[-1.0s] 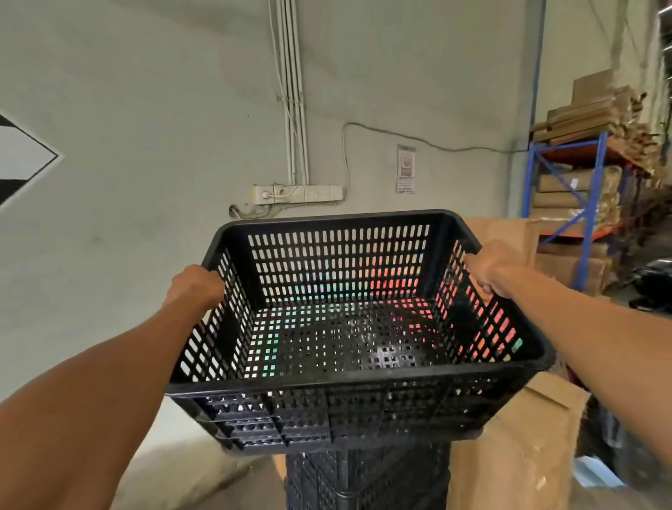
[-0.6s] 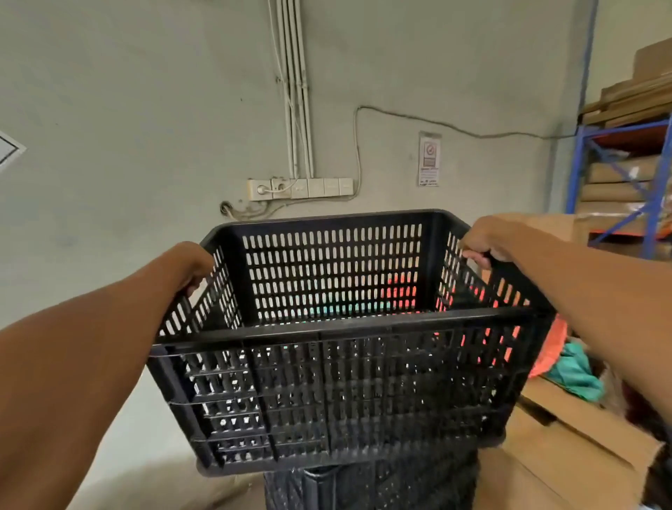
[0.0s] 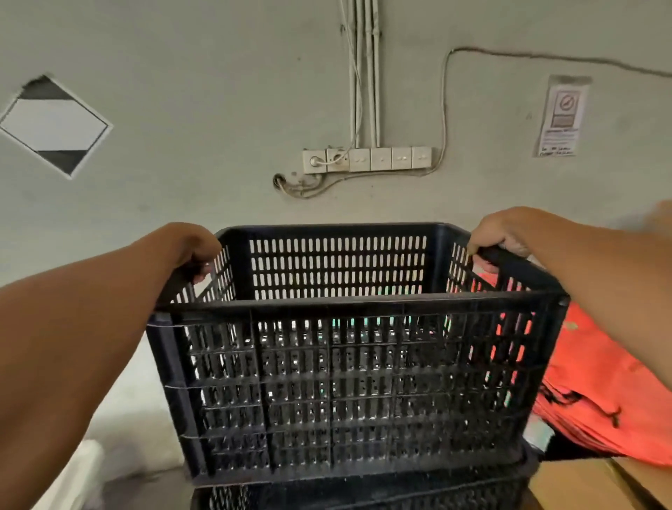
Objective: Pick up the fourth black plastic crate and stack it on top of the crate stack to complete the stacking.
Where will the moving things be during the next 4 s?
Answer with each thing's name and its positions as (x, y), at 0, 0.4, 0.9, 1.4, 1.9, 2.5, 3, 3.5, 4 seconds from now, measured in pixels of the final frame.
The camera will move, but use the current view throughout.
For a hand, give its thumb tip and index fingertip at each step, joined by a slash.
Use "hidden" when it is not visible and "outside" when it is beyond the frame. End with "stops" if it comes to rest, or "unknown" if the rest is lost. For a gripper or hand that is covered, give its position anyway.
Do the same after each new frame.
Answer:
black plastic crate: (355, 352) (350, 355) (358, 349) (368, 347) (365, 350) (360, 355) stops
left hand: (198, 258)/(206, 274) (232, 263)/(220, 248) (369, 272)/(337, 299) (359, 322)/(316, 326) (361, 322)/(308, 338) (333, 287)/(293, 291) (305, 255)/(281, 237) (293, 211)/(275, 180) (284, 253)/(262, 235)
right hand: (475, 255)/(484, 272) (477, 261)/(477, 268) (404, 267)/(429, 297) (418, 284)/(456, 329) (420, 286)/(452, 328) (433, 263)/(432, 296) (425, 241)/(425, 230) (416, 210)/(424, 183) (413, 253)/(407, 227)

